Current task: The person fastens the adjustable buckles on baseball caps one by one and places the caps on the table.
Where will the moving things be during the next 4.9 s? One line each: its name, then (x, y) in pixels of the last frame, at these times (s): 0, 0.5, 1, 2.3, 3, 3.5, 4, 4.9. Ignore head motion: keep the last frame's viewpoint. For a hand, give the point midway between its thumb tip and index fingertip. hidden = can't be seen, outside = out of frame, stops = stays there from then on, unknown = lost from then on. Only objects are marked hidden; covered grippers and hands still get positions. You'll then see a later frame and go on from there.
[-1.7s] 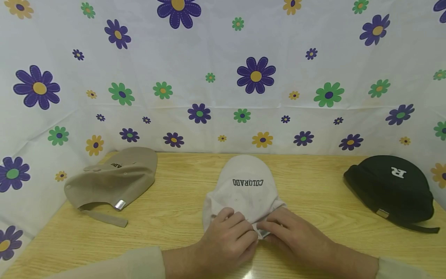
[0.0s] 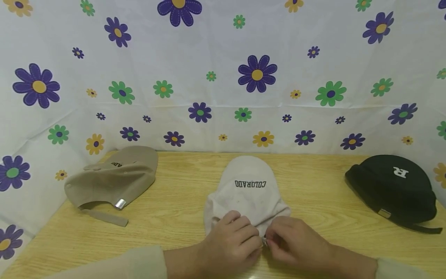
right hand: (260, 236) (252, 235) (258, 235) (251, 235) (253, 236) (257, 234) (261, 235) (251, 233)

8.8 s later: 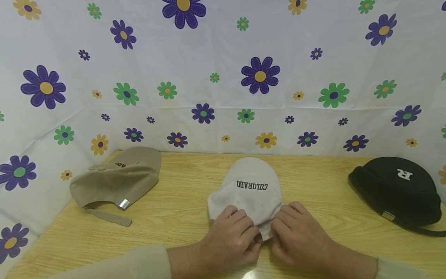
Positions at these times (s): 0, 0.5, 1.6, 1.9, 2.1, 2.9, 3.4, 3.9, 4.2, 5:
right hand: (269, 229) (266, 227) (258, 228) (260, 227) (262, 227) (267, 222) (270, 220) (266, 222) (257, 223) (258, 229)

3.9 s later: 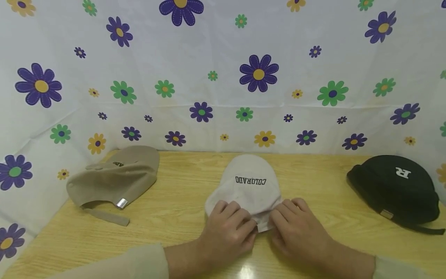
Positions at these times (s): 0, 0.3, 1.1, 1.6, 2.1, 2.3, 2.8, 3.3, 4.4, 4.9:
white COLORADO baseball cap: (246, 194) (246, 194) (249, 195) (248, 196) (247, 199) (246, 200) (248, 201) (251, 197) (253, 193) (268, 190)
left hand: (246, 220) (246, 221) (247, 224) (246, 223) (246, 224) (247, 225) (249, 227) (250, 225) (253, 221) (239, 210)
right hand: (264, 221) (256, 222) (257, 228) (256, 226) (251, 223) (249, 225) (251, 230) (254, 226) (258, 224) (271, 218)

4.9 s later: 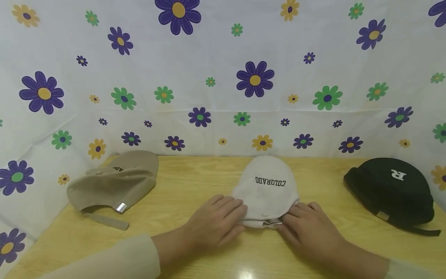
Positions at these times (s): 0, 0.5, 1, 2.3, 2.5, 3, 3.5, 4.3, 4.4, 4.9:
white COLORADO baseball cap: (266, 193) (286, 188) (307, 184) (315, 185) stops
khaki COLORADO baseball cap: (115, 183) (115, 183) (115, 183) (114, 185) (113, 186) (117, 186) (125, 186) (139, 187) (140, 187) (151, 189)
left hand: (237, 212) (215, 204) (176, 191) (135, 201) (136, 201) (142, 200) (150, 200) (161, 202) (162, 202) (173, 205)
right hand: (269, 221) (286, 218) (304, 214) (311, 211) (305, 213) (297, 218) (292, 215) (287, 217) (287, 218) (279, 219)

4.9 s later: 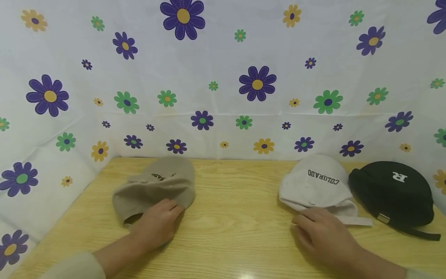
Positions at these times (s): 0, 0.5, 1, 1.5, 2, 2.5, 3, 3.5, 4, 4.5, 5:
khaki COLORADO baseball cap: (155, 191) (169, 192) (191, 196) (213, 200) (230, 205) (232, 206) (231, 207) (230, 206) (231, 205) stops
left hand: (175, 208) (189, 212) (206, 218) (228, 224) (245, 233) (234, 247) (232, 246) (224, 264) (229, 253) (230, 245) (226, 239)
right hand: (281, 221) (274, 222) (267, 223) (261, 223) (251, 228) (237, 237) (239, 239) (234, 242) (234, 239) (242, 228) (240, 226)

